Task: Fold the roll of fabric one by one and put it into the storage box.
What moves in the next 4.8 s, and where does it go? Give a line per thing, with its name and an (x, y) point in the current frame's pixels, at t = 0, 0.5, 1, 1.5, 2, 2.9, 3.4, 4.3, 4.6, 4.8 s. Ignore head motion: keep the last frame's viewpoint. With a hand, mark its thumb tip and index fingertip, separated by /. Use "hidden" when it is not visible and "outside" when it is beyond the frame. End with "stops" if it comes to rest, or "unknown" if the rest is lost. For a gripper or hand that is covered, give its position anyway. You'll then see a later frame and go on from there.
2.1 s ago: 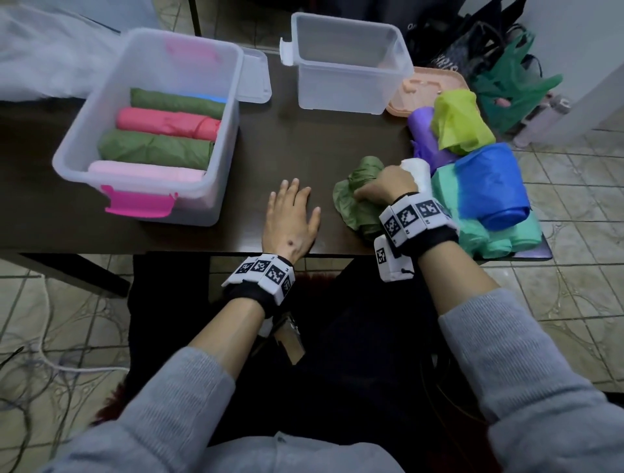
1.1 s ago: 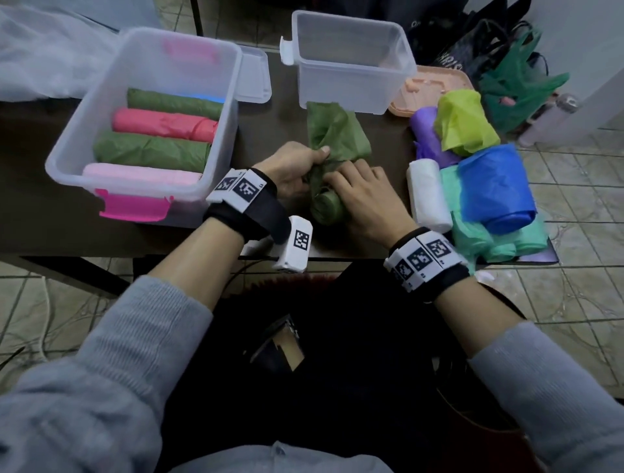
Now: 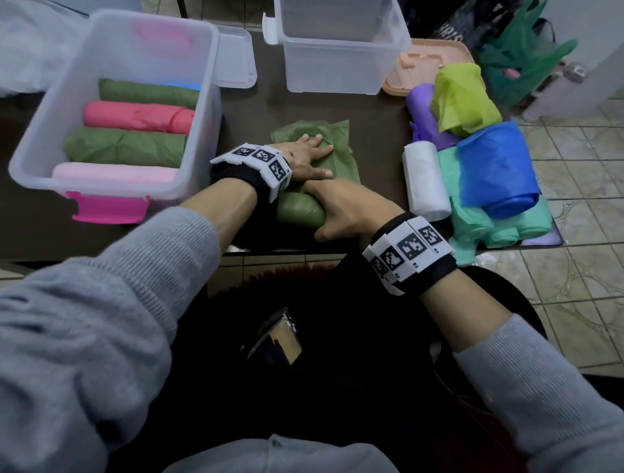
dark green fabric roll: (310, 193) (314, 197) (313, 185) (312, 172) (312, 169) (315, 180) (312, 181) (286, 155) (249, 91) outside
left hand: (330, 173)/(329, 144) (322, 172)/(329, 138) (318, 132)/(326, 133) (303, 212)/(306, 172) (300, 198)/(303, 179) (300, 200)/(306, 168) (292, 186)/(305, 161) (57, 89)/(19, 60) (31, 117)/(59, 144) (10, 126)/(54, 150)
right hand: (314, 233)/(305, 201) (313, 244)/(306, 201) (312, 214)/(320, 185) (311, 182)/(333, 171) (329, 208)/(320, 167) (320, 200)/(320, 174) (290, 211)/(302, 155) (270, 168)/(298, 162) (218, 76)/(242, 88) (138, 6)/(183, 1)

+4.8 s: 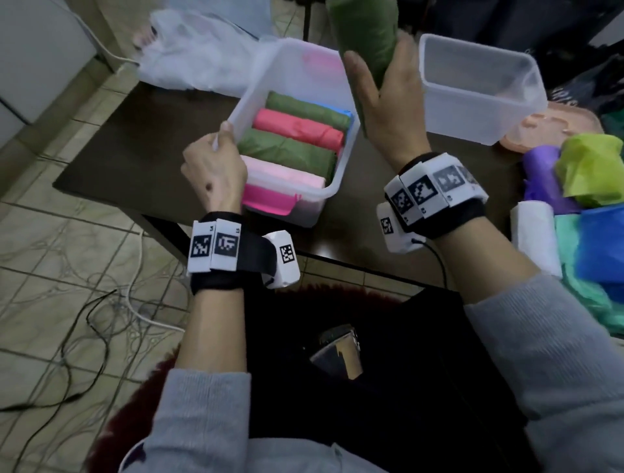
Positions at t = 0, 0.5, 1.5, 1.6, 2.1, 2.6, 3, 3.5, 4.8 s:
dark green fabric roll: (367, 44) (301, 58) (318, 87) stops
white fabric roll: (535, 239) (535, 239) (535, 239) (535, 239) (535, 239) (535, 239) (535, 239) (531, 235) (428, 201)
clear storage box with pink latches: (294, 132) (291, 116) (284, 114) (287, 115) (299, 122) (303, 130) (311, 130) stops
left hand: (219, 119)/(232, 141) (208, 146)/(215, 149) (207, 147)/(218, 150) (208, 145)/(218, 145) (214, 124)/(228, 131) (220, 119)/(228, 127) (312, 115)/(310, 82) (415, 231)/(404, 201) (424, 168)/(433, 182)
right hand: (352, 48)/(375, 47) (293, 73)/(318, 38) (342, 64)/(309, 15) (355, 103)/(360, 35) (355, 104)/(359, 103) (362, 101)/(357, 105) (447, 148)/(426, 163) (540, 227)/(556, 223) (439, 221)/(431, 178)

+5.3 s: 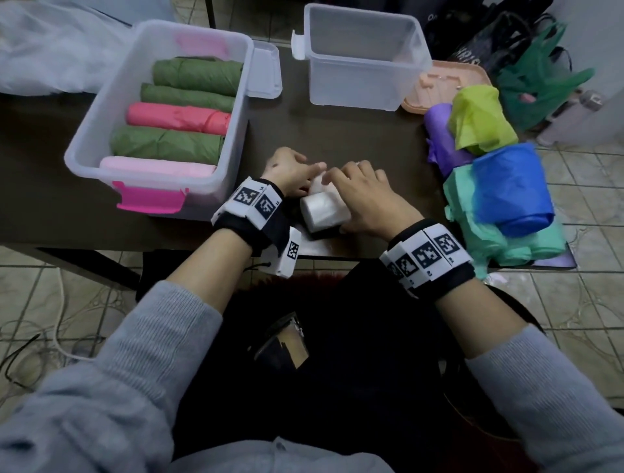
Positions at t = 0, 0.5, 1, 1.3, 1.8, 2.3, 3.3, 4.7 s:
white fabric roll: (324, 209) (331, 206) (336, 202) (330, 201) (325, 209) (327, 209) (331, 201) (335, 199)
left hand: (326, 162)/(309, 163) (335, 178)/(313, 182) (330, 133)/(322, 132) (331, 123)/(319, 99) (342, 187)/(344, 156) (335, 174)/(329, 133) (324, 228)/(326, 190) (331, 199)/(331, 181)
right hand: (344, 223)/(327, 178) (341, 228)/(331, 183) (344, 238)/(332, 205) (338, 236)/(325, 203) (336, 237)/(318, 209) (321, 241)/(321, 216) (337, 231)/(335, 187) (340, 218)/(341, 196)

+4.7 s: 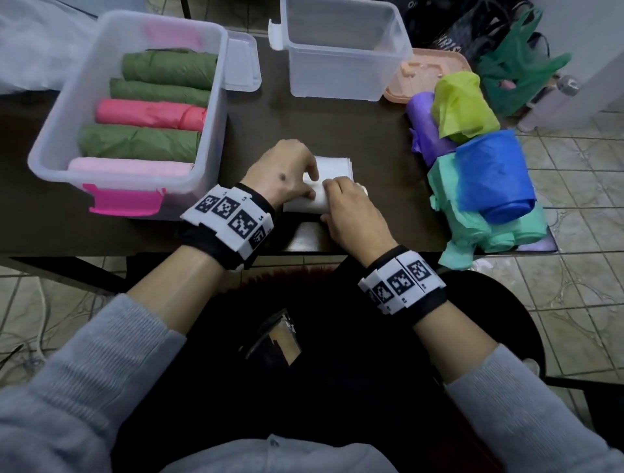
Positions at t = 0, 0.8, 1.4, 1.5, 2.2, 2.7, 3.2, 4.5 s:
white fabric roll: (320, 193) (319, 212) (316, 207) (314, 208) (171, 58) (117, 133) (121, 138) (130, 136)
blue fabric roll: (494, 175) (494, 175) (494, 175) (494, 175) hidden hidden hidden (480, 172)
clear storage box with pink latches: (136, 114) (136, 114) (136, 114) (136, 114) (153, 119) (155, 117) (154, 117) (137, 116)
left hand: (317, 194)/(315, 175) (298, 227)/(310, 204) (304, 218)/(314, 195) (304, 216)/(315, 195) (59, 71)/(55, 47) (15, 95)/(69, 127) (80, 100)/(92, 125) (349, 208)/(338, 177)
right hand: (327, 212)/(326, 190) (320, 231)/(322, 206) (304, 228)/(321, 202) (304, 226)/(318, 198) (179, 83)/(202, 62) (98, 119)/(121, 101) (109, 130)/(120, 112) (485, 138)/(548, 124)

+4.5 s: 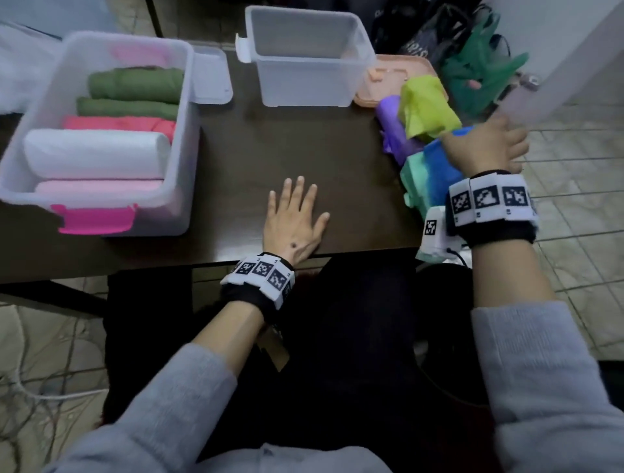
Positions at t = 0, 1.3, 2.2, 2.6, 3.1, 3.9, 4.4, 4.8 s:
blue fabric roll: (444, 168) (314, 141) (295, 201) (289, 220) (298, 162) (283, 212) (280, 217) (284, 217)
left hand: (325, 210)/(312, 182) (287, 197)/(287, 178) (272, 179)/(273, 187) (305, 194)/(291, 199) (289, 98)/(289, 87) (310, 194)/(306, 162) (308, 197)/(303, 159) (308, 196)/(302, 158)
right hand: (447, 135)/(503, 119) (329, 172)/(345, 128) (304, 196)/(302, 196) (289, 250)/(294, 206) (309, 221)/(287, 195) (295, 250)/(283, 224) (291, 259)/(288, 224) (290, 263)/(294, 225)

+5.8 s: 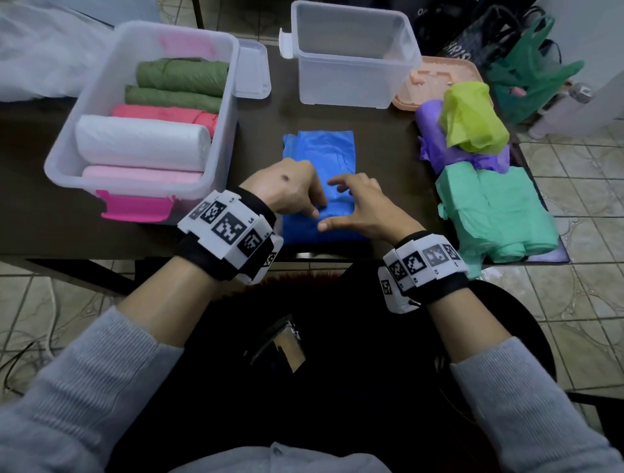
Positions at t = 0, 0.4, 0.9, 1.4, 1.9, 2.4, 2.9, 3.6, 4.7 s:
blue fabric roll: (320, 210) (335, 202) (329, 202) (335, 194) (334, 196) (324, 201) (326, 190) (326, 195) (323, 211)
left hand: (317, 213)/(326, 199) (318, 239)/(333, 199) (320, 223)/(328, 201) (321, 217)/(326, 185) (320, 221)/(326, 195) (323, 207)/(325, 181) (314, 201)/(321, 177) (311, 214)/(327, 180) (307, 224)/(328, 194)
right hand: (315, 225)/(325, 183) (324, 212)/(340, 182) (347, 217)/(336, 198) (343, 212)/(331, 196) (344, 226)/(334, 203) (332, 227)/(332, 200) (331, 206)/(327, 173) (328, 215)/(331, 190) (307, 225)/(329, 194)

